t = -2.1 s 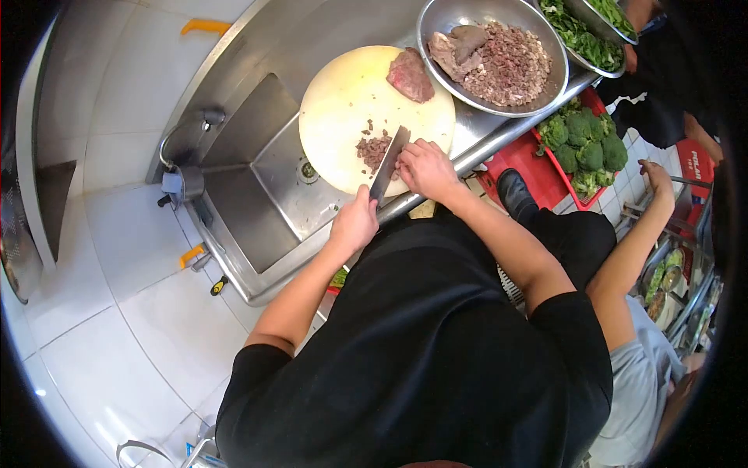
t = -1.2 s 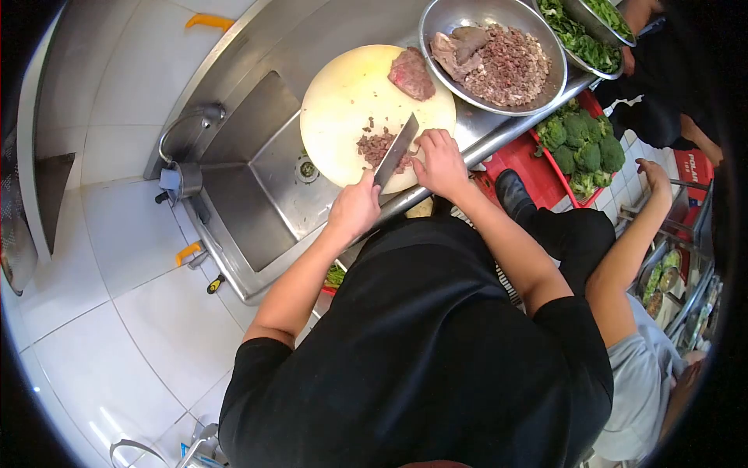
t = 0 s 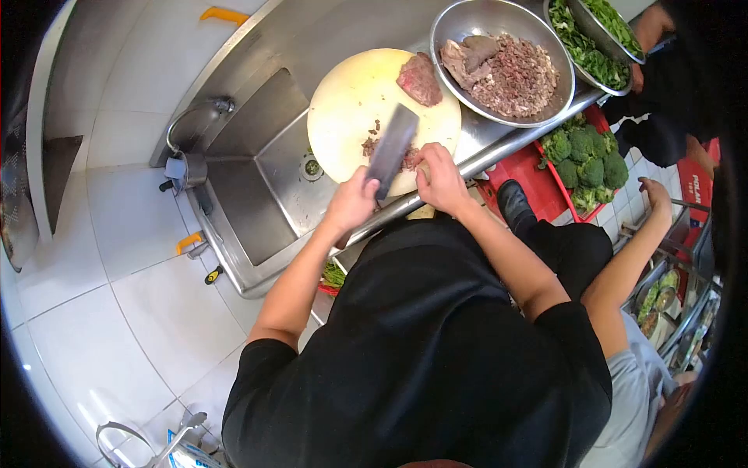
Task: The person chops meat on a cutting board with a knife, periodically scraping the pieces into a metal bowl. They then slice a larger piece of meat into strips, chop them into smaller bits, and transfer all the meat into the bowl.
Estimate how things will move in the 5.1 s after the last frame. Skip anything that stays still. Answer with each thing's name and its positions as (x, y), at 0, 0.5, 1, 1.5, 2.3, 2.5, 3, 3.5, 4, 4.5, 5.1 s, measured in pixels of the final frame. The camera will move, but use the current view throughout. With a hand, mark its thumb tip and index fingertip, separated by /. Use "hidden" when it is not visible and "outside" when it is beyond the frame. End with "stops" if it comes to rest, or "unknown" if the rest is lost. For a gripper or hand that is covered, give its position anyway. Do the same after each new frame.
steel cleaver with wooden handle: (389, 157) (347, 184) (398, 152) (481, 110) (315, 193) (336, 191) (387, 146) (362, 65) (331, 149) (360, 176) (334, 155)
small pile of diced meat: (395, 154) (377, 151) (407, 115) hidden hidden hidden hidden hidden hidden hidden hidden
large reddish-brown piece of meat: (420, 80) (420, 80) (420, 80) (420, 80) (420, 80) (420, 80) (420, 80) (420, 80) (419, 71) (409, 76) (393, 156)
left hand: (376, 179)/(369, 170) (344, 192)/(344, 193) (404, 178)/(405, 162) (475, 133)/(469, 127) (314, 207)/(318, 208) (332, 205)/(337, 205) (385, 165)/(388, 162) (364, 96)/(360, 91) (328, 174)/(325, 169) (350, 197)/(352, 195) (326, 175)/(326, 170)
right hand: (421, 174)/(418, 157) (366, 157)/(392, 121) (389, 121)/(414, 90) (534, 44)/(539, 42) (348, 149)/(346, 144) (339, 161)/(339, 148) (416, 110)/(408, 106) (534, 76)/(534, 55) (409, 79)/(413, 64) (406, 72)/(403, 70) (420, 157)/(398, 149)

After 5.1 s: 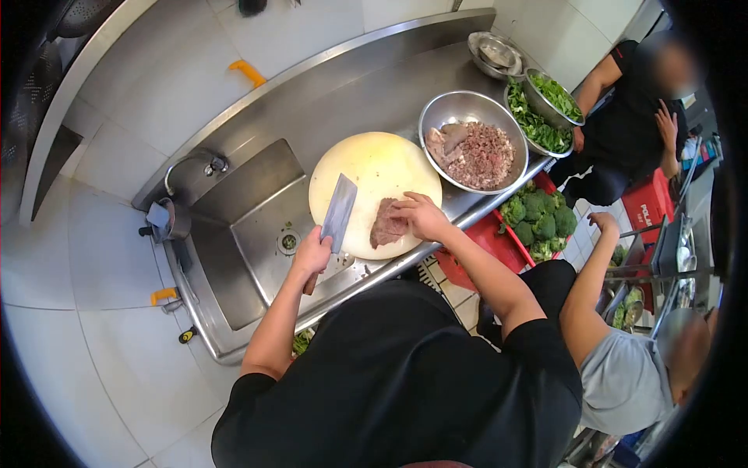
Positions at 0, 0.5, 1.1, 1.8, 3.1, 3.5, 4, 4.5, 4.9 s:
steel cleaver with wooden handle: (337, 220) (356, 224) (371, 231) (374, 223) (396, 167) (380, 221) (398, 162) (386, 222) (398, 177)
left hand: (329, 237)/(327, 234) (346, 246)/(339, 242) (363, 262)/(354, 257) (366, 250)/(357, 244) (390, 189)/(381, 186) (372, 247)/(362, 240) (392, 181)/(382, 179) (381, 246)/(371, 241) (392, 198)/(382, 194)
right hand: (412, 222)/(394, 216) (388, 223)/(386, 215) (383, 231)/(382, 223) (386, 230)/(386, 224) (391, 233)/(389, 225) (393, 227)/(393, 221) (398, 230)/(397, 224) (399, 228)/(398, 222) (405, 226)/(404, 217)

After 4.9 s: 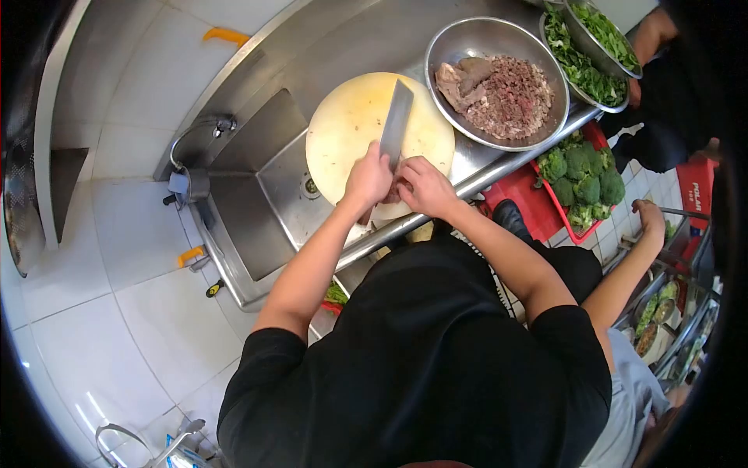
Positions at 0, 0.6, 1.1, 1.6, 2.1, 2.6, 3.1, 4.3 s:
steel cleaver with wooden handle: (395, 129) (404, 119) (395, 168) (393, 179) (411, 122) (408, 148) (400, 183) (305, 196)
large reddish-brown piece of meat: (394, 187) (392, 191) (385, 170) (386, 172) (397, 189) (390, 165) (387, 174) (378, 178)
left hand: (386, 156)/(377, 149) (397, 142)/(389, 139) (386, 201)/(378, 194) (383, 210)/(374, 205) (403, 148)/(395, 144) (401, 180)/(392, 174) (391, 211)/(383, 204) (309, 214)/(309, 210)
right hand: (402, 188)/(402, 177) (403, 189)/(402, 181) (404, 192)/(405, 186) (407, 190)/(408, 184) (412, 188)/(410, 181) (415, 192)/(414, 189) (416, 190)/(416, 189) (373, 189)/(373, 169)

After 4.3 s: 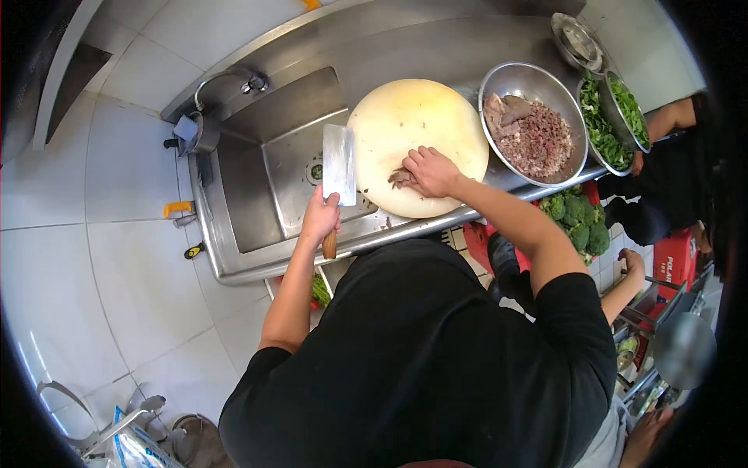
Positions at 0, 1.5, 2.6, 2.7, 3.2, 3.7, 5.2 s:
steel cleaver with wooden handle: (338, 173) (341, 154) (384, 176) (381, 182) (387, 175) (393, 175) (401, 189)
left hand: (338, 192)/(337, 189) (336, 177)/(326, 165) (369, 205)/(362, 198) (366, 213)/(359, 206) (372, 206)/(364, 197) (379, 203)/(371, 195) (387, 217)/(380, 209)
right hand: (406, 185)/(409, 167) (487, 137)/(488, 131) (397, 172)/(398, 168) (397, 174)/(398, 170) (401, 177)/(402, 172) (406, 180)/(406, 176) (416, 191)/(418, 184)

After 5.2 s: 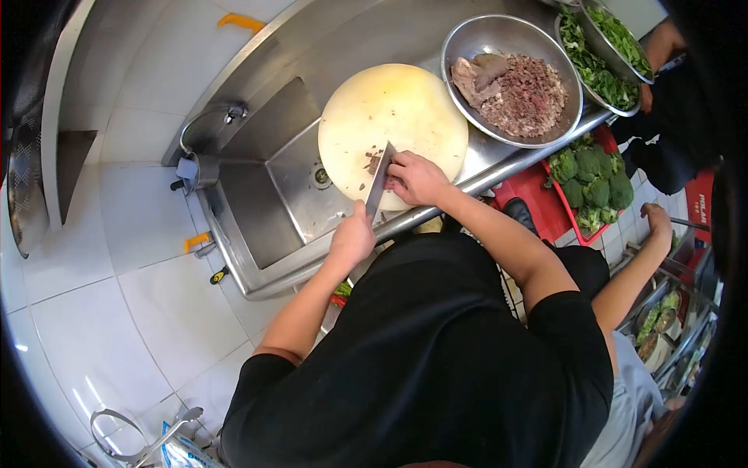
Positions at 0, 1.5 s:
steel cleaver with wooden handle: (378, 186) (392, 177)
right hand: (392, 184)/(394, 176) (408, 186)/(408, 177)

